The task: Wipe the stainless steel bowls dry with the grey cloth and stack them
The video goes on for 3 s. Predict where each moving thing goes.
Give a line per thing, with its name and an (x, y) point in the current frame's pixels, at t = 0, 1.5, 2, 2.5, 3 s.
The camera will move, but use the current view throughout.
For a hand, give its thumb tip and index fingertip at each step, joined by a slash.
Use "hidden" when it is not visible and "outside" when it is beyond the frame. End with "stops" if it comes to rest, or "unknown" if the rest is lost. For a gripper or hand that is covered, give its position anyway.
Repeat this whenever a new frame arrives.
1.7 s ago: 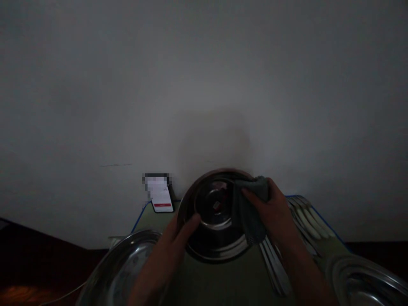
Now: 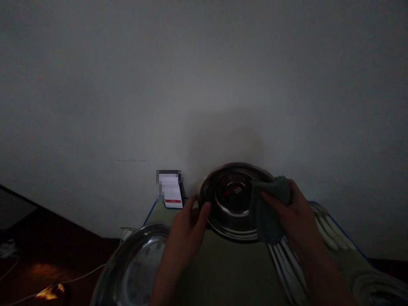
small stainless steel bowl: (237, 202) (232, 222) (230, 230) (236, 231) (228, 206)
grey cloth: (270, 207) (268, 210) (265, 212) (261, 209) (265, 204)
left hand: (211, 204)/(210, 201) (197, 195)/(198, 192) (202, 197)/(209, 189) (213, 202)/(214, 192) (191, 192)/(191, 182)
right hand: (262, 190)/(270, 185) (264, 188)/(265, 193) (259, 189)/(265, 185) (256, 194)/(257, 196) (272, 184)/(265, 182)

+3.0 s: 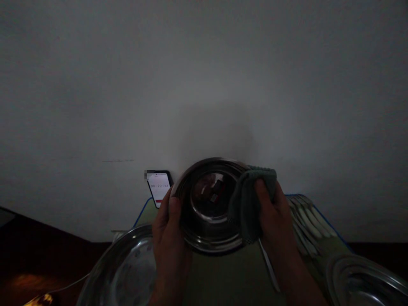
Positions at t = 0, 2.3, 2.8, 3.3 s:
small stainless steel bowl: (214, 206) (210, 208) (220, 222) (211, 196)
left hand: (175, 194)/(176, 183) (176, 199)/(186, 194) (187, 196)/(188, 180) unknown

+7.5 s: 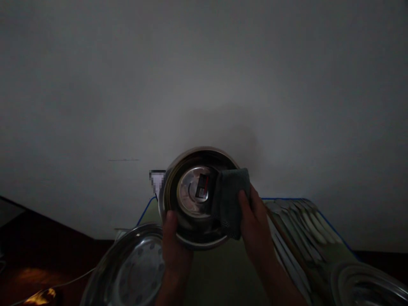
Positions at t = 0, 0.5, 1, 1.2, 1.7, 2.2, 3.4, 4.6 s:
small stainless steel bowl: (203, 197) (216, 211) (192, 190) (211, 201) (222, 208) (233, 223) (221, 211) (225, 211)
grey cloth: (231, 201) (243, 196) (216, 206) (232, 197) (234, 195) (240, 196) (208, 239) (213, 233)
right hand: (242, 189)/(240, 180) (254, 185)/(251, 175) (223, 200)/(232, 180) (240, 191)/(245, 172) (239, 195)/(238, 190) (236, 196)/(232, 189) (203, 238)/(196, 229) (212, 243)/(204, 237)

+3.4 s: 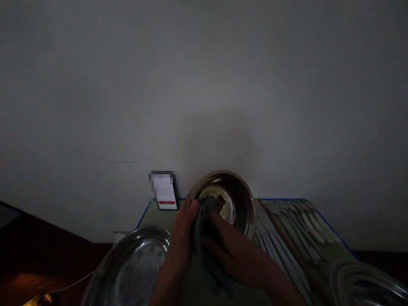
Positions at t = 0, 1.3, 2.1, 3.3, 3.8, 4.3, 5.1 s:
small stainless steel bowl: (221, 212) (225, 212) (238, 237) (233, 208) (247, 241) (248, 245) (248, 253)
grey cloth: (209, 240) (213, 234) (225, 214) (222, 239) (251, 207) (210, 237) (234, 227)
left hand: (196, 199)/(202, 189) (195, 197)/(206, 190) (203, 204)/(210, 199) (204, 213)/(202, 187) (228, 221)/(226, 190) unknown
right hand: (204, 239)/(197, 230) (213, 244)/(205, 238) (216, 226)/(204, 208) (213, 235)/(205, 224) (244, 204)/(235, 189) (206, 258)/(196, 222) (228, 236)/(209, 203)

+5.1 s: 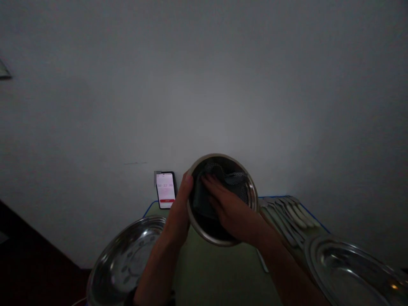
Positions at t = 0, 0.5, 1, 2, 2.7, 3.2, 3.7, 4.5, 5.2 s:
small stainless steel bowl: (222, 200) (211, 206) (204, 198) (191, 179) (214, 219) (223, 207) (222, 203) (219, 198) (201, 192)
grey cloth: (215, 192) (199, 206) (219, 191) (211, 185) (222, 182) (198, 188) (185, 219) (214, 194) (212, 214)
left hand: (192, 172)/(204, 168) (184, 174)/(198, 180) (196, 177)/(198, 165) (163, 172)/(174, 161) (192, 183)/(207, 185) (186, 177)/(210, 178) unknown
right hand: (212, 198)/(199, 176) (198, 224)/(182, 198) (214, 200)/(206, 182) (210, 192)/(204, 179) (224, 181)/(222, 165) (198, 196)/(195, 173) (185, 225)/(171, 210) (204, 198)/(203, 179) (206, 220)/(198, 215)

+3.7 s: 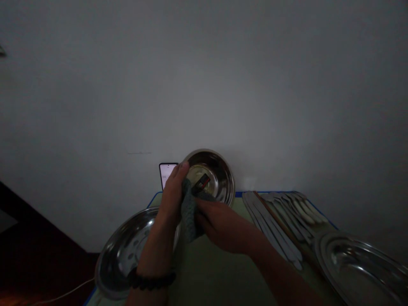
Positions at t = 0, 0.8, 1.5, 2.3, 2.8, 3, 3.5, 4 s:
small stainless steel bowl: (231, 196) (229, 190) (210, 183) (231, 193) (234, 199) (243, 200) (241, 202) (250, 207)
grey cloth: (193, 210) (221, 186) (219, 206) (222, 186) (228, 192) (243, 177) (221, 187) (242, 169)
right hand: (193, 216)/(178, 200) (212, 189)/(210, 171) (214, 212)/(205, 206) (218, 194)/(211, 180) (225, 193)/(224, 188) (235, 178)/(235, 175) (216, 184)/(210, 175) (238, 179)/(232, 167)

